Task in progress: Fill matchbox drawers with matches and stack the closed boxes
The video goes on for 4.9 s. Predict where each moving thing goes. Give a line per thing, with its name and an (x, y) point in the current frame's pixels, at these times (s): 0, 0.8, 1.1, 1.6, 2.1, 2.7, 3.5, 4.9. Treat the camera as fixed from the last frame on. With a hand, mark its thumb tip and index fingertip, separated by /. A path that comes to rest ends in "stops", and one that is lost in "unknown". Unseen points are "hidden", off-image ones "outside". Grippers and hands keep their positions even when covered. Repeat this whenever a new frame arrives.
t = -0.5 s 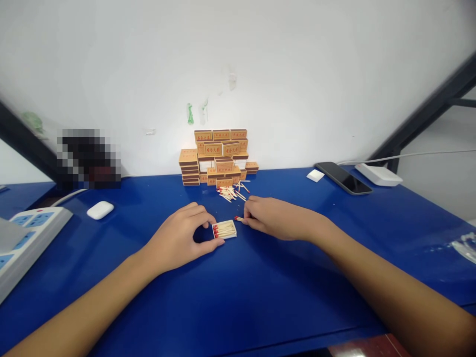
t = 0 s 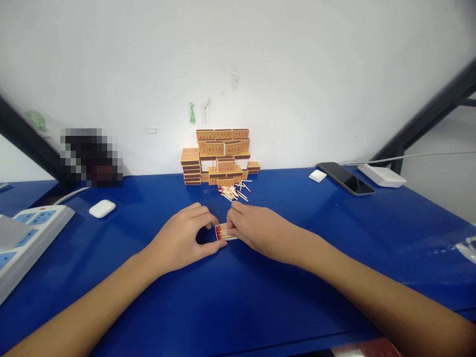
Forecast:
red-tipped wooden match: (243, 197) (244, 196) (244, 196) (237, 210) (227, 230) (227, 231) hidden hidden
right hand: (234, 228)/(234, 232) (244, 198)/(245, 202) (244, 198)/(245, 197) (242, 206)/(246, 212) (236, 228)/(238, 234) (229, 227)/(234, 232) (247, 189)/(251, 194) (246, 188)/(246, 190)

